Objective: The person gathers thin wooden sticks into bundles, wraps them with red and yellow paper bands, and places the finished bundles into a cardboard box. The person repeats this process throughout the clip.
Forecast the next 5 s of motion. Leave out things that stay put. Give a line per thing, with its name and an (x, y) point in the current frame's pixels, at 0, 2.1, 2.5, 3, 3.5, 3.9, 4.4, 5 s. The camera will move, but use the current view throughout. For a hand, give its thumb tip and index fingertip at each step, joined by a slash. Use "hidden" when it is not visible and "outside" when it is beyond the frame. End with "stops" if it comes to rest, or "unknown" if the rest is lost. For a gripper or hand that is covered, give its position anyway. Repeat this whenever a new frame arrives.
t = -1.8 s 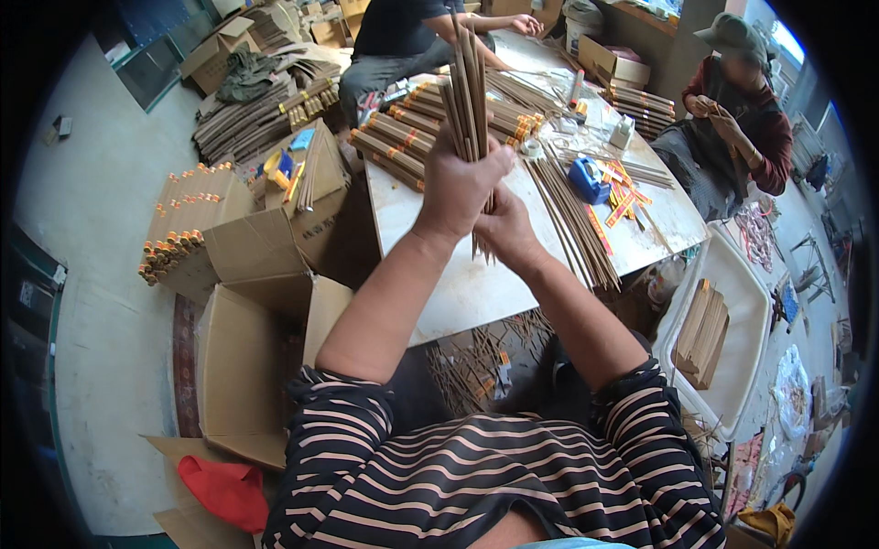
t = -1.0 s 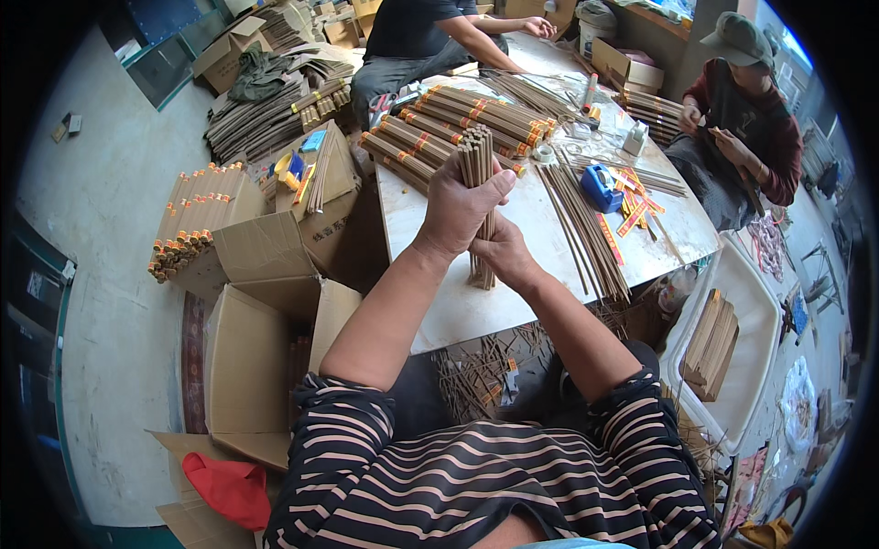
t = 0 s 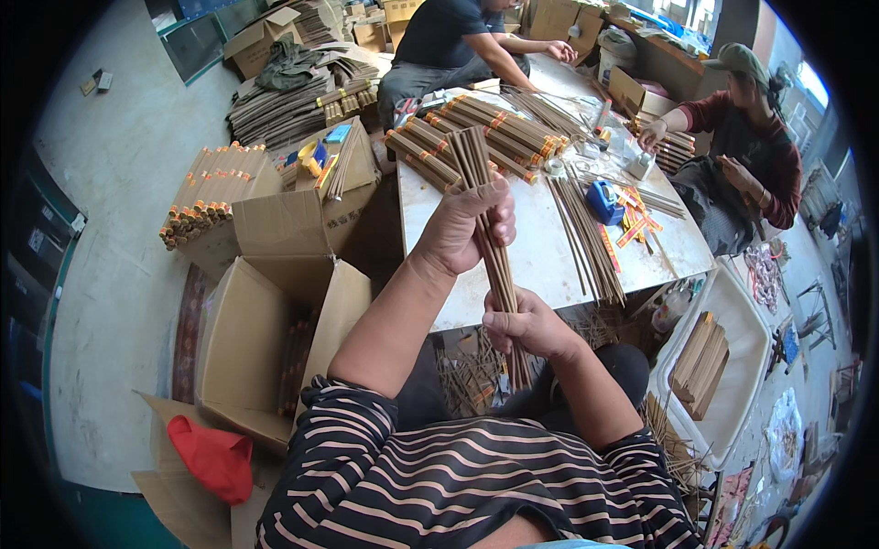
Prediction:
bundle of thin wooden sticks: (494, 254) (479, 287) (474, 284) (457, 260) (464, 268) stops
few loose wooden sticks: hidden hidden hidden hidden hidden (597, 237) (598, 227) (492, 225)
left hand: (504, 176)/(497, 188) (468, 223)/(467, 244) (472, 239)/(471, 260) (460, 228)/(456, 251) (462, 231)/(461, 250) (468, 235)/(467, 253) (470, 233)/(469, 253) (472, 234)/(484, 242)
right hand: (484, 316)/(489, 311) (497, 357)/(505, 363) (487, 350)/(495, 356) (519, 326)/(526, 335) (600, 278)/(615, 277) (605, 277)/(615, 274) (613, 259)/(620, 264) (516, 289)/(520, 296)

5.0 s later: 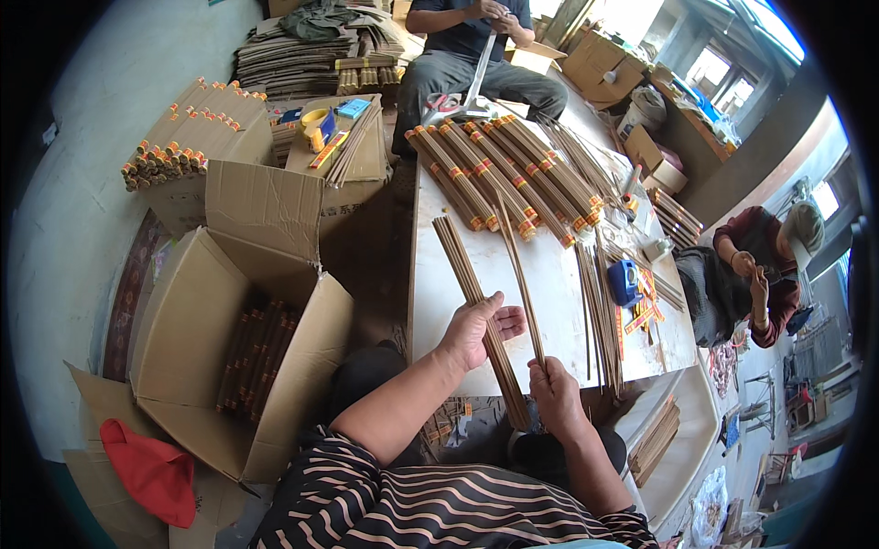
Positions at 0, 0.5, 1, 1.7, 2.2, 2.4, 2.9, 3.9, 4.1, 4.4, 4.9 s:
bundle of thin wooden sticks: (482, 323) (479, 315) (539, 274) (529, 274) (496, 318) (493, 331) (480, 321) (481, 330) (481, 331) (478, 329) (600, 341)
left hand: (499, 294)/(507, 304) (501, 296)/(496, 302) (560, 297)/(548, 285) (550, 292)/(538, 292) (521, 301)/(516, 309) (507, 299)/(505, 305) (501, 299)/(491, 298) (492, 287)/(486, 295) (491, 289)/(485, 294) (492, 289)/(486, 295) (480, 285)/(482, 280)
right hand: (533, 369)/(532, 373) (510, 376)/(513, 365) (536, 395)/(540, 381) (544, 387)/(546, 378) (493, 395)/(498, 383) (491, 395)/(494, 398) (478, 387)/(489, 387) (482, 397)/(480, 391) (482, 397)/(479, 392) (479, 398)/(480, 395) (578, 389)/(580, 386)

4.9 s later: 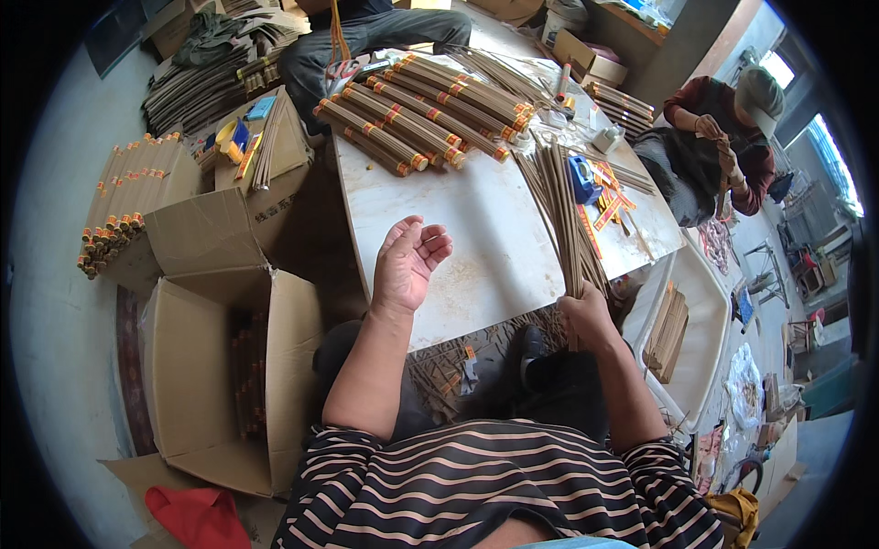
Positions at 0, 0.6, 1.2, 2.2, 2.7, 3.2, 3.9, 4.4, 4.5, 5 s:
bundle of thin wooden sticks: (567, 244) (523, 213) hidden hidden hidden hidden hidden hidden hidden hidden
red and yellow paper band strips: (338, 38) (338, 38) (338, 38) (307, 53) (355, 70) (387, 76) (412, 88) (418, 84) (416, 82) (413, 89)
left hand: (415, 226)/(417, 220) (389, 172)/(415, 169) (301, 154)/(329, 125) (300, 130)/(314, 122) (361, 52)/(377, 68) (411, 63)/(414, 71) (410, 91)/(430, 102) (417, 81)/(439, 92) (425, 82)/(437, 96) (415, 85)/(423, 95)
right hand: (560, 300)/(561, 297) (526, 229)/(544, 194) (359, 107)/(359, 88) (337, 23)/(329, 28) (363, 92)/(355, 101) (416, 84)/(424, 113) (419, 57)/(414, 60) (426, 64)/(419, 68) (425, 64)/(418, 67) (441, 52)/(432, 53)

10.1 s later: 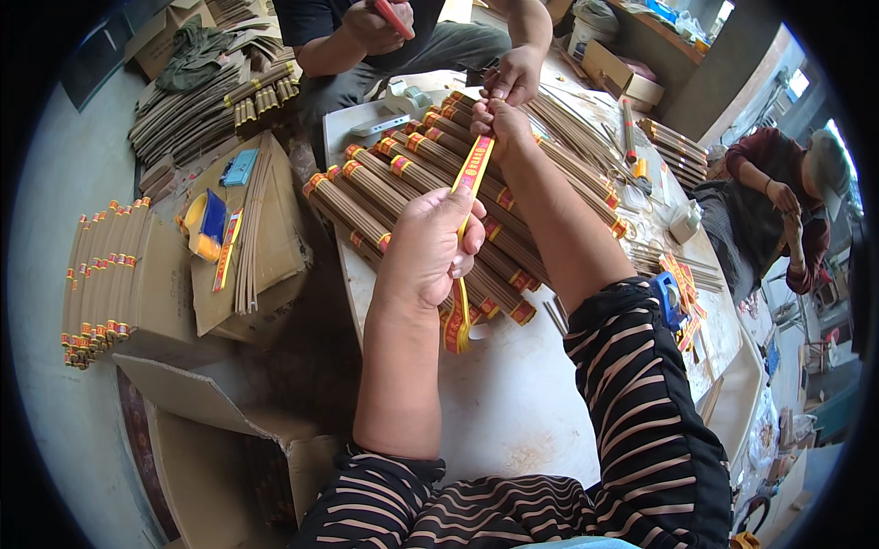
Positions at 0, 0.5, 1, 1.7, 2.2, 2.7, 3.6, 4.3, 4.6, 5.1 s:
red and yellow paper band strips: (464, 199) (466, 200) (468, 198) (470, 197) (473, 197) (472, 197) (456, 205) (468, 204) (466, 205) (480, 177)

